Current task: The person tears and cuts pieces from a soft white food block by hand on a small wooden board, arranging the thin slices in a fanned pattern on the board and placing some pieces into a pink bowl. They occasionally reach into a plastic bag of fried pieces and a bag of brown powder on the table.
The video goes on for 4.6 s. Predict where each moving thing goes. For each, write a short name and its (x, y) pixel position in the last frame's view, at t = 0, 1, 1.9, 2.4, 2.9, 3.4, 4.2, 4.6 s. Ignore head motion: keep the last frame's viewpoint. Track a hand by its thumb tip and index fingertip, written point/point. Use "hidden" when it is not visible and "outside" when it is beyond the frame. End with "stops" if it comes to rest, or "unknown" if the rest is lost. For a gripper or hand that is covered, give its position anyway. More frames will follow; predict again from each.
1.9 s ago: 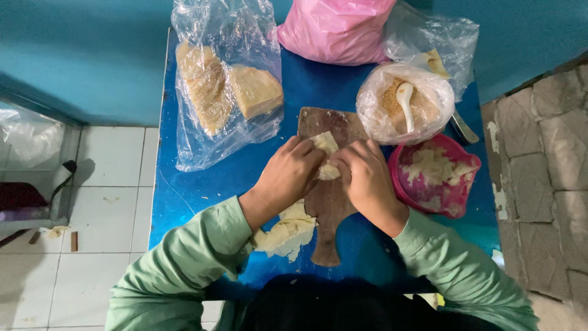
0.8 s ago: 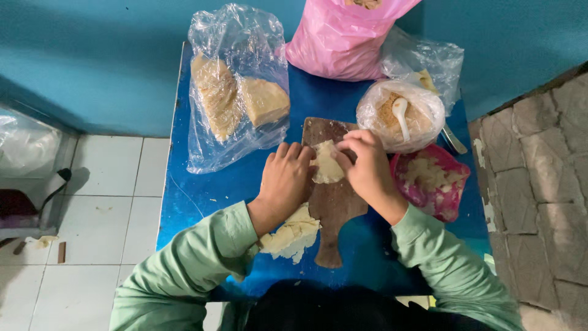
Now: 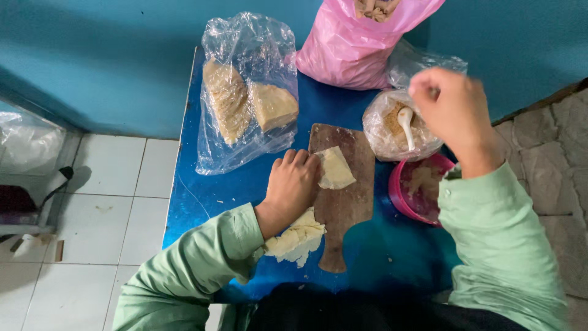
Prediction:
white plastic spoon: (406, 124) (420, 108) (416, 120) (379, 145) (344, 176) (405, 131) (406, 142) (406, 142)
left hand: (315, 174)/(313, 168) (313, 185)/(317, 169) (318, 174)/(315, 167) (317, 171)/(312, 160) (320, 171)/(320, 156) (317, 167)/(318, 155) (325, 175)/(334, 162) (326, 178)/(332, 166)
right hand: (412, 86)/(415, 81) (435, 109)/(436, 113) (440, 112)/(436, 108) (414, 145)/(411, 143) (373, 201)/(363, 184) (416, 148)/(423, 130) (349, 176)/(346, 171) (340, 180)/(339, 172)

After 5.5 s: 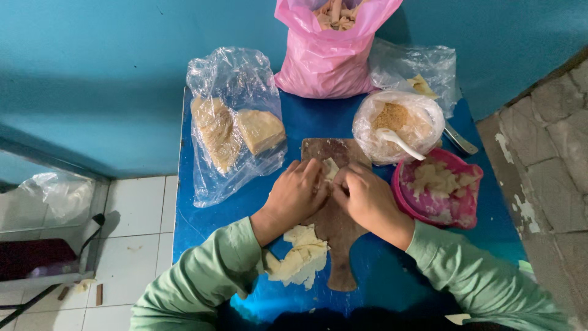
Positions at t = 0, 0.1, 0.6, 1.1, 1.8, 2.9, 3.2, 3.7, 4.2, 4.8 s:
thin pale pastry wrapper: (330, 171) (329, 171) (328, 170) (328, 169) (329, 166) (322, 163) (328, 160) (329, 172) (352, 83) hidden
thin pale pastry wrapper: hidden hidden hidden (327, 185) (327, 185) (327, 185) (327, 185) (327, 185) (331, 182) (340, 189)
left hand: (324, 186)/(317, 174) (324, 185)/(319, 176) (319, 193)/(323, 184) (319, 175)/(318, 169) (315, 183)/(324, 174) (311, 182)/(305, 166) (309, 177)/(305, 165) (316, 170)/(310, 167) (324, 175)/(320, 167) (339, 183)/(335, 173)
right hand: (335, 186)/(341, 185) (336, 186)/(339, 182) (338, 187)/(330, 184) (333, 180)/(336, 178) (334, 177)/(336, 174) (339, 176)/(332, 158) (333, 170)/(331, 151) (340, 176)/(329, 168) (368, 86)/(357, 76) (394, 144)/(402, 131)

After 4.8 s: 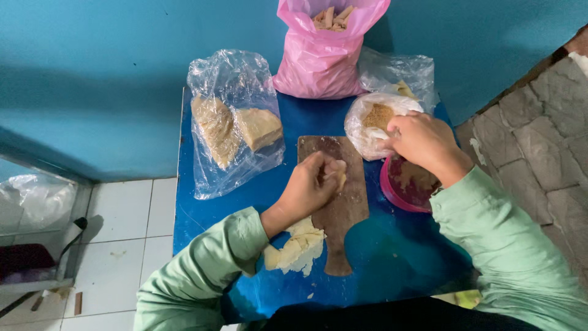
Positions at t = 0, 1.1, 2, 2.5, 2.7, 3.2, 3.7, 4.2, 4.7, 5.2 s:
white plastic spoon: hidden (380, 131) (392, 130) (387, 128) (395, 126) (351, 184) (342, 195) (393, 120) stops
thin pale pastry wrapper: (339, 178) (341, 184) (342, 197) (338, 191) (339, 194) (328, 193) (333, 187) (337, 193) (338, 190) (335, 189)
left hand: (334, 177)/(331, 168) (330, 180)/(328, 173) (329, 180)/(326, 173) (324, 185)/(324, 178) (323, 188)/(323, 176) (319, 192)/(310, 184) (317, 197)/(312, 190) (319, 190)/(315, 185) (321, 196)/(317, 183) (320, 199)/(315, 183)
right hand: (384, 142)/(391, 130) (386, 138)/(387, 130) (403, 128)/(405, 130) (394, 113)/(395, 111) (412, 116)/(409, 116) (373, 180)/(369, 177) (371, 212)/(358, 201) (407, 128)/(403, 108) (431, 200)/(427, 203) (404, 187)/(377, 181)

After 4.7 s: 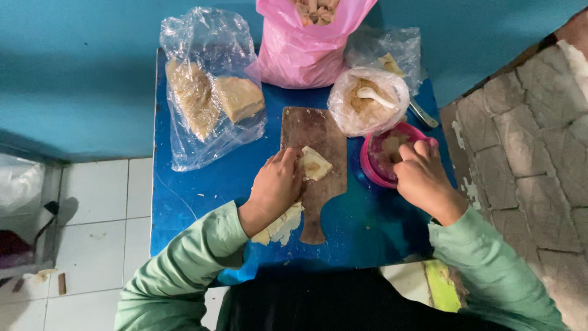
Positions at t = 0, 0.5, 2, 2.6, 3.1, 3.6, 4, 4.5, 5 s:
left hand: (300, 169)/(297, 156) (299, 172)/(295, 156) (304, 176)/(301, 164) (308, 175)/(310, 158) (308, 181)/(310, 171) (306, 185)/(314, 169) (313, 186)/(310, 169) (308, 172)/(302, 167) (309, 176)/(306, 168)
right hand: (404, 174)/(401, 177) (378, 162)/(353, 156) (333, 173)/(334, 167) (331, 168)/(326, 164) (329, 173)/(322, 166) (332, 177)/(321, 165) (324, 167)/(320, 163) (318, 165)/(325, 162) (322, 167)/(316, 163)

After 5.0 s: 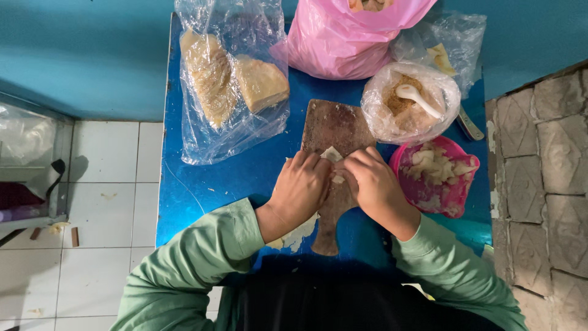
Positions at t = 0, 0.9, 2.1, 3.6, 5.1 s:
white plastic spoon: (416, 98) (416, 98) (416, 98) (416, 98) (413, 86)
thin pale pastry wrapper: (333, 158) (327, 155) (344, 169) hidden hidden
left hand: (328, 178)/(325, 168) (318, 181)/(321, 165) (336, 192)/(349, 175) (314, 170)/(306, 155) (318, 170)/(310, 158)
right hand: (344, 171)/(338, 165) (341, 166)/(335, 162) (343, 185)/(340, 170) (389, 206)/(383, 186) (427, 93)/(427, 88)

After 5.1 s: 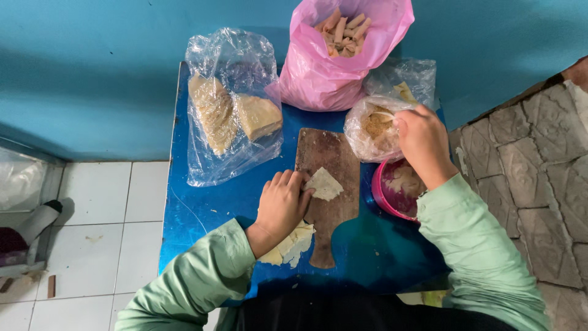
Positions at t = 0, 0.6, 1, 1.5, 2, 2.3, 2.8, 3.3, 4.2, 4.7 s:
white plastic spoon: (386, 116) (383, 125) (393, 130) (334, 181) (385, 142) (381, 127) stops
left hand: (311, 191)/(304, 181) (314, 191)/(306, 183) (311, 189)/(306, 181) (311, 188)/(309, 178) (318, 191)/(317, 182) (315, 187)/(315, 180) (321, 191)/(323, 174) (319, 190)/(322, 175) (316, 197)/(314, 186) (313, 187)/(315, 183)
right hand: (399, 121)/(398, 118) (401, 124)/(401, 122) (418, 130)/(420, 130) (359, 189)/(355, 183) (411, 149)/(408, 144) (385, 154)/(388, 131) (334, 192)/(337, 186) (333, 190)/(337, 171) (328, 188)/(329, 185) (330, 187)/(326, 183)

